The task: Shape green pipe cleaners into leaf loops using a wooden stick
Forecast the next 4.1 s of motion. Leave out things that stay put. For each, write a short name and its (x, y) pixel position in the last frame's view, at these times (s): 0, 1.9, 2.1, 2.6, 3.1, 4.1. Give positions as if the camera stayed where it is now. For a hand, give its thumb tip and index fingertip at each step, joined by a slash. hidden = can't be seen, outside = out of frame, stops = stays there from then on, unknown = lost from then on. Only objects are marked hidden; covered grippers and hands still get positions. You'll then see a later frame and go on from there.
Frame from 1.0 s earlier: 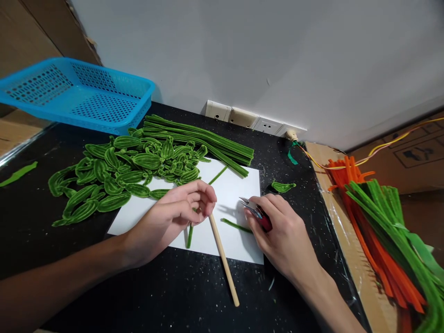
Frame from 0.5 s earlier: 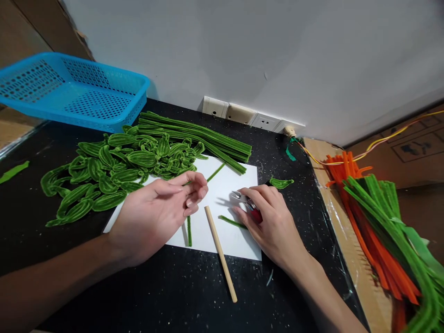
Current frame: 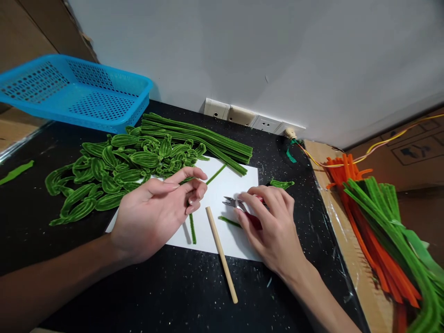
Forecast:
red-handled wire cutters: (246, 207) (260, 204) stops
short green pipe cleaner leaf piece: (192, 228) (240, 221) (228, 221) (234, 219) (234, 224) (230, 233)
right hand: (241, 210)/(238, 201) (251, 229)/(249, 206) (241, 234)/(240, 212) (261, 222)/(253, 218) (253, 227)/(239, 217) (230, 242)/(226, 223)

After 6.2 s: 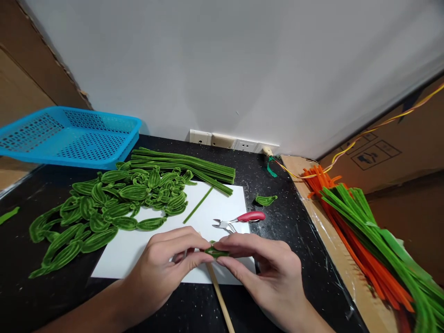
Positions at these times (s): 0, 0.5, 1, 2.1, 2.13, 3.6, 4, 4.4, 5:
short green pipe cleaner leaf piece: (216, 252) (215, 254) (214, 257) (214, 259) (214, 259) (215, 254) (214, 254) (215, 264) (217, 252)
left hand: (211, 253)/(213, 258) (211, 257)/(209, 263) (208, 258)/(208, 267) (206, 262)/(203, 279) (206, 262)/(203, 279) (214, 252)/(208, 276) (214, 246)/(209, 271) (217, 267)/(212, 296) (213, 256)/(210, 288)
right hand: (221, 261)/(218, 245) (221, 261)/(217, 247) (221, 261)/(214, 249) (217, 260)/(212, 259) (217, 260)/(212, 260) (227, 257)/(218, 257) (232, 256)/(218, 258) (229, 259)/(217, 263) (223, 258)/(219, 246)

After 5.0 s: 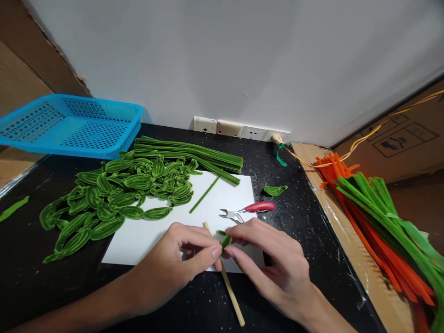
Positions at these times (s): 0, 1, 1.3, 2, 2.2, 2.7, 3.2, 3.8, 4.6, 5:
left hand: (221, 246)/(219, 277) (227, 256)/(227, 260) (226, 251)/(227, 255) (226, 248)/(227, 258) (227, 248)/(226, 259) (225, 246)/(225, 256) (221, 237)/(223, 245) (223, 242)/(224, 248) stops
right hand: (232, 248)/(228, 237) (230, 253)/(225, 248) (229, 250)/(226, 246) (228, 247)/(227, 247) (229, 247)/(227, 246) (227, 247)/(227, 246) (227, 250)/(229, 251) stops

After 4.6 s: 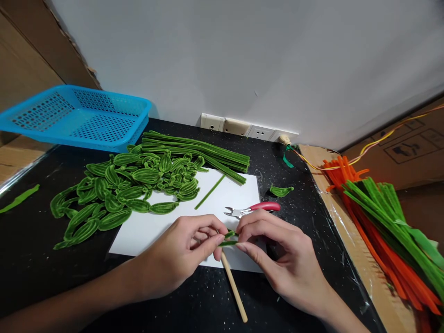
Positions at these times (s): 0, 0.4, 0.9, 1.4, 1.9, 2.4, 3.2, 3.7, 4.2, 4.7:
short green pipe cleaner leaf piece: (228, 242) (229, 242) (228, 243) (229, 242) (228, 239) (227, 242) (231, 248) (234, 265) (234, 262) (226, 248)
left hand: (229, 236)/(228, 243) (232, 236)/(229, 243) (233, 236)/(225, 243) (233, 242)/(223, 247) (230, 237)/(223, 244) (235, 239)/(220, 245) (228, 250)/(225, 258) (217, 268)/(230, 278) (229, 263)/(231, 268) (228, 248)/(226, 254)
right hand: (241, 240)/(240, 248) (241, 242)/(238, 249) (240, 246)/(238, 250) (243, 246)/(233, 240) (242, 245)/(229, 242) (241, 247)/(229, 241) (236, 246)/(233, 255) (231, 267)/(232, 267) (237, 269)/(237, 254) (250, 248)/(240, 248)

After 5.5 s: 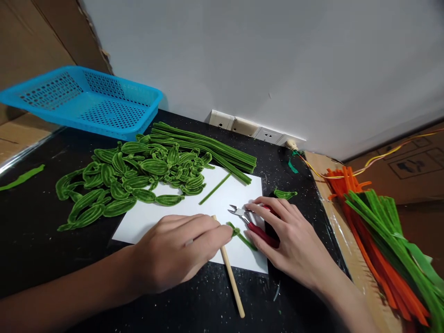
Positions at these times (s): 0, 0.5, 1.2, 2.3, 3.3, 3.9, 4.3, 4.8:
red-handled wire cutters: (254, 220) (286, 216) (287, 226) (316, 224) (258, 246) (256, 247) stops
short green pipe cleaner leaf piece: (233, 229) (226, 237) (227, 228) (220, 221) (226, 242) stops
left hand: (217, 238)/(231, 236) (220, 239)/(234, 239) (229, 234)/(235, 235) (231, 229)/(224, 222) (226, 239)/(235, 244) (220, 232)/(233, 248) (227, 234)/(232, 247) (227, 234)/(232, 244)
right hand: (250, 229)/(245, 209) (291, 221)/(273, 202) (285, 200)/(276, 191) (353, 211)/(317, 171) (253, 238)/(246, 231) (253, 242)/(245, 235) (254, 246)/(242, 236) (253, 245)/(244, 238)

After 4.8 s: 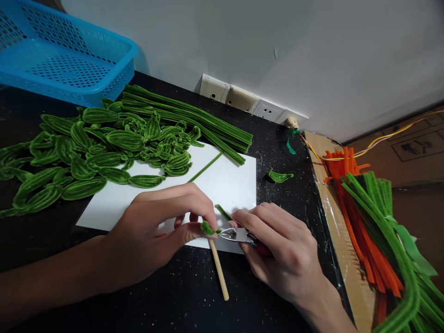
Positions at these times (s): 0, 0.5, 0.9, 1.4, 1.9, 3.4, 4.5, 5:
right hand: (242, 230)/(232, 223) (243, 225)/(233, 222) (240, 229)/(230, 220) (245, 225)/(234, 219) (244, 227)/(232, 220) (250, 222)/(232, 223) (243, 226)/(230, 227) (237, 228)/(234, 239)

